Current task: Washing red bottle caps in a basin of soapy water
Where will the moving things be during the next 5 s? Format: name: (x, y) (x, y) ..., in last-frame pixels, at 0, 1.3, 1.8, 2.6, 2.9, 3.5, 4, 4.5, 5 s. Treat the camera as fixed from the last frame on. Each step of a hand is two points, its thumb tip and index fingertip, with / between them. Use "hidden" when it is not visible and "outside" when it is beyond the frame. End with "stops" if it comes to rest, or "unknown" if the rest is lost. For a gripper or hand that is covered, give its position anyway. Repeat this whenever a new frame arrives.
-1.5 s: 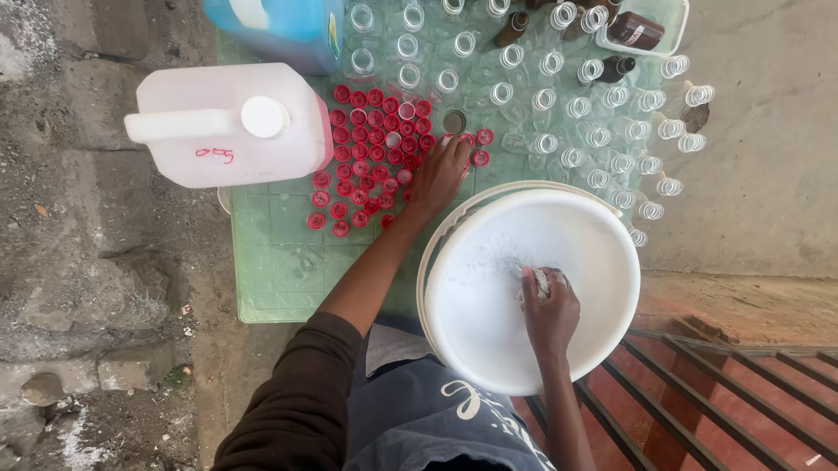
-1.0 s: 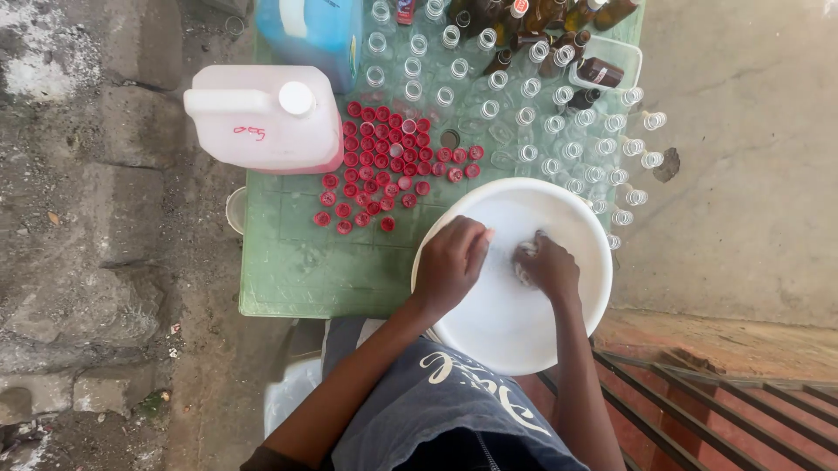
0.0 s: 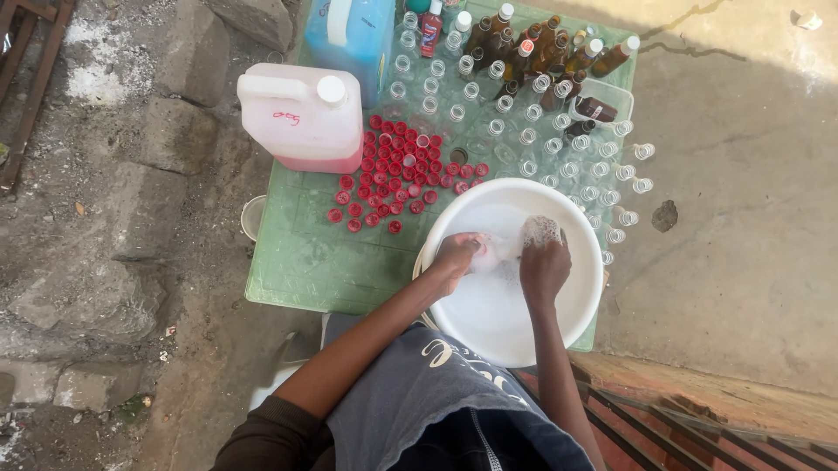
soapy grey scrubbing cloth: (540, 233) (521, 248) (523, 245) (526, 237) (513, 253) (516, 243) (504, 258) (536, 239) (497, 263)
left hand: (480, 242)/(481, 237) (481, 243)/(495, 239) (480, 246)/(482, 235) (482, 239)/(493, 241) (464, 237)/(472, 235) (481, 237)/(481, 231) (472, 227)/(480, 232) (475, 223)/(483, 238) (467, 241)/(468, 238)
right hand: (542, 249)/(538, 261) (510, 241)/(519, 243) (493, 237)/(516, 230) (518, 232)/(522, 235) (508, 252)/(520, 232) (507, 246)/(518, 237) (494, 257)/(487, 248) (522, 248)/(541, 233) (481, 267)/(487, 254)

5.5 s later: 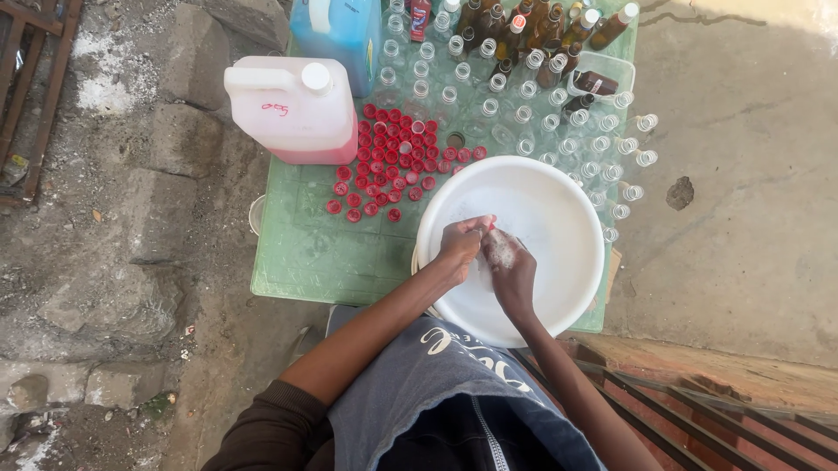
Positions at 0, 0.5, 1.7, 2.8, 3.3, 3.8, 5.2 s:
soapy grey scrubbing cloth: (499, 250) (511, 239) (499, 227) (516, 217) (497, 228) (478, 228) (523, 222)
red bottle cap: (488, 222) (502, 213) (487, 206) (465, 225) (464, 232) hidden (502, 264)
left hand: (492, 220)/(496, 216) (495, 209)/(506, 201) (479, 182)/(507, 202) (472, 230)/(473, 223) (474, 215)/(489, 219) (473, 221)/(486, 222) (488, 263)/(484, 257)
right hand: (485, 238)/(487, 234) (500, 221)/(503, 223) (490, 234)/(493, 223) (502, 230)/(509, 213) (474, 221)/(476, 205) (463, 225)/(461, 225) (518, 213)/(523, 219)

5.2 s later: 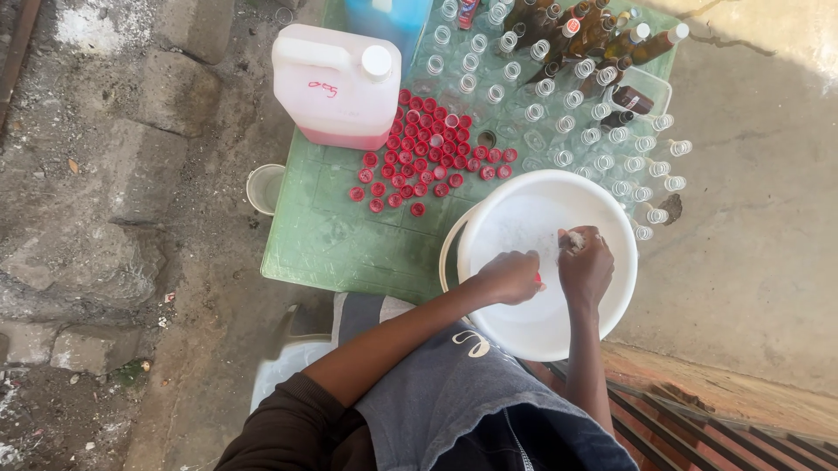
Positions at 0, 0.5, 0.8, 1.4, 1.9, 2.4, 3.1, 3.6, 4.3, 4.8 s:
soapy grey scrubbing cloth: (571, 242) (575, 248) (576, 252) (580, 251) (581, 250) (547, 257) (571, 247) (560, 242) (556, 260) (573, 238)
red bottle cap: (537, 277) (545, 239) (502, 143) (481, 180) stops
red bottle cap: hidden hidden hidden hidden hidden hidden (546, 240) (517, 250) stops
left hand: (539, 282)/(532, 274) (536, 239)/(539, 230) (499, 140)/(497, 134) (483, 176)/(480, 175) (477, 176)/(475, 162) (530, 193)/(525, 189) (538, 240)/(542, 237) (508, 230)/(524, 244) (539, 228)/(551, 235) (517, 241)/(518, 235)
right hand: (567, 232)/(572, 238) (568, 238)/(575, 244) (571, 245)/(574, 245) (569, 238)/(574, 244) (572, 235)/(576, 239) (533, 275)/(537, 260) (561, 241)/(548, 234) (540, 269)/(548, 257) (543, 271)/(544, 271) (550, 253)/(562, 247)

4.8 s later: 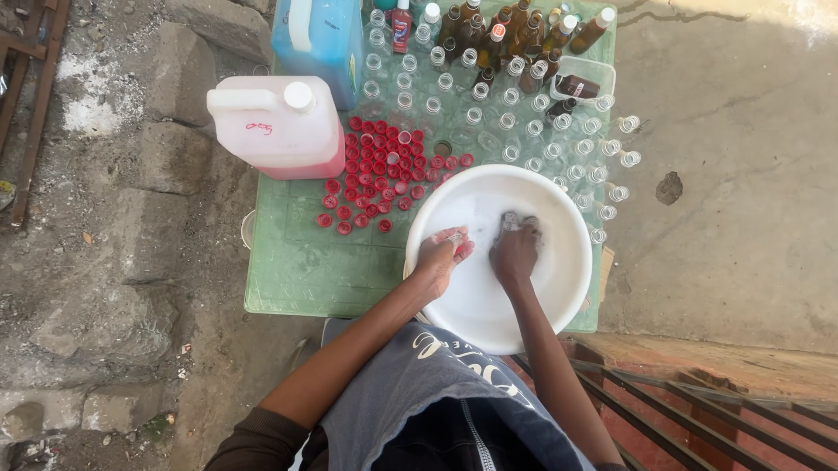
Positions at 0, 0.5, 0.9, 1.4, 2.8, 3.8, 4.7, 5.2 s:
soapy grey scrubbing cloth: (517, 224) (489, 234) (514, 231) (481, 244) (486, 253) (502, 255) (497, 239) (496, 253)
red bottle cap: (462, 246) (461, 241) (473, 243) hidden (467, 236) (485, 235) (447, 241) (456, 242)
left hand: (460, 234)/(463, 229) (466, 234)/(467, 224) (475, 234)/(468, 230) (456, 235)/(462, 232) (461, 224)/(466, 234) (482, 218)/(499, 226) (455, 238)/(455, 239) (474, 246)/(481, 246)
right hand: (498, 242)/(509, 234) (481, 235)/(485, 241) (509, 243)/(512, 235) (467, 245)/(463, 232) (489, 267)/(486, 259) (482, 256)/(486, 247) (490, 223)/(486, 212) (480, 251)/(481, 236)

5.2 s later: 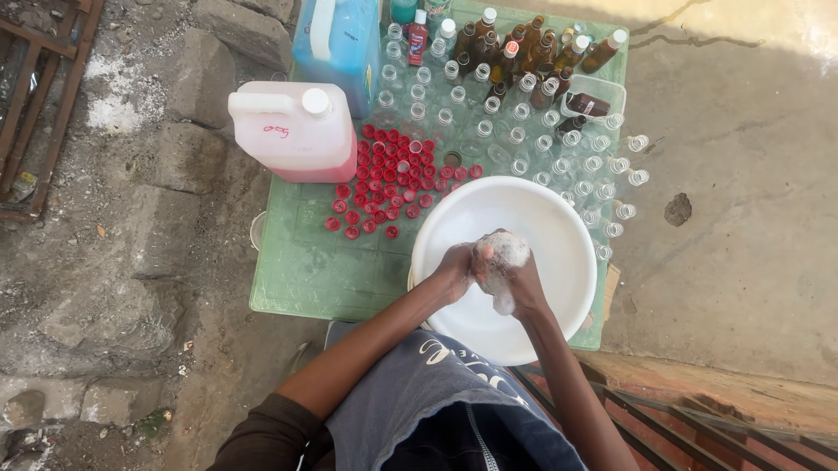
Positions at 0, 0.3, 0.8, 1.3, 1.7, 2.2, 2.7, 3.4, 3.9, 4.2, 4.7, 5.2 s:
soapy grey scrubbing cloth: (501, 256) (500, 249) (492, 248) (528, 233) (519, 234) (514, 240) (518, 238) (527, 236) (515, 243) (517, 247) (519, 253) (520, 258)
red bottle cap: (462, 247) (468, 248) (479, 250) (492, 251) (486, 249) (482, 239) (409, 168) (435, 205) (437, 208) (438, 209) (438, 209) hidden
left hand: (480, 251)/(487, 251) (478, 250)/(490, 251) (477, 250)/(488, 249) (488, 246)/(494, 251) (480, 246)/(476, 250) (475, 243)/(476, 232) (406, 170)/(401, 163) (434, 203)/(428, 194) (416, 158)/(416, 162) (480, 245)/(470, 233) (446, 287)/(452, 281) (477, 252)/(468, 242)
right hand: (486, 253)/(487, 240) (480, 238)/(479, 255) (476, 233)/(474, 257) (515, 214)/(512, 235) (504, 212)/(505, 233) (502, 221)/(507, 241) (507, 217)/(509, 237) (519, 213)/(520, 232) (501, 245)/(522, 227) (484, 276)/(489, 285) (501, 297)/(494, 297) (508, 267)/(512, 267)

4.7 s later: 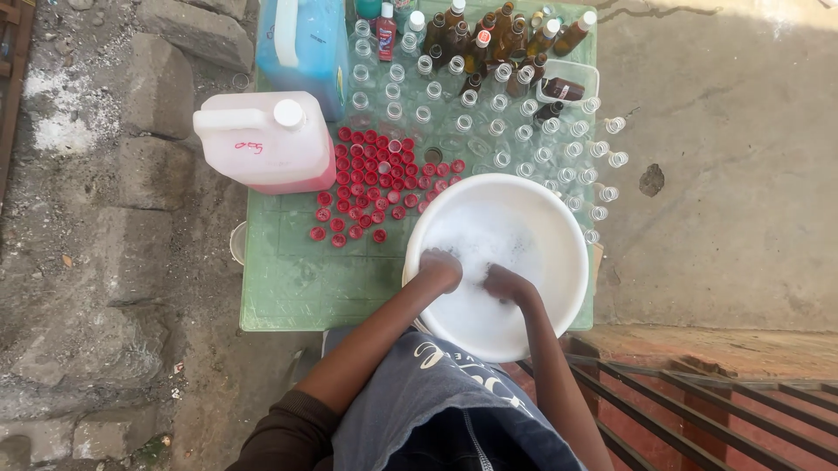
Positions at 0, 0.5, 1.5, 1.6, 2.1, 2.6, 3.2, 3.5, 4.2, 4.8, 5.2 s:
soapy grey scrubbing cloth: (508, 243) (510, 247) (508, 244) (513, 243) (487, 257) (516, 232) (487, 258) (494, 260) (493, 264) (509, 265) (491, 244)
red bottle cap: hidden hidden (470, 244) (466, 248) (471, 255) (476, 262) (474, 246) (474, 237) (491, 228) (491, 244) (461, 245)
left hand: (439, 284)/(444, 277) (468, 247)/(457, 237) (450, 246)/(446, 232) (456, 243)/(456, 228) (458, 240)/(460, 243) (479, 253)/(489, 262) (462, 236)/(452, 228) (483, 231)/(466, 223) (491, 234)/(498, 220) (503, 250)/(499, 234) (457, 240)/(459, 228)
right hand: (494, 287)/(487, 287) (498, 257)/(502, 257) (501, 248)/(502, 259) (500, 264)/(501, 267) (465, 258)/(478, 260) (504, 237)/(507, 234) (471, 265)/(471, 257) (478, 259)/(485, 258) (500, 236)/(494, 236) (507, 235)/(499, 246) (483, 250)/(486, 238)

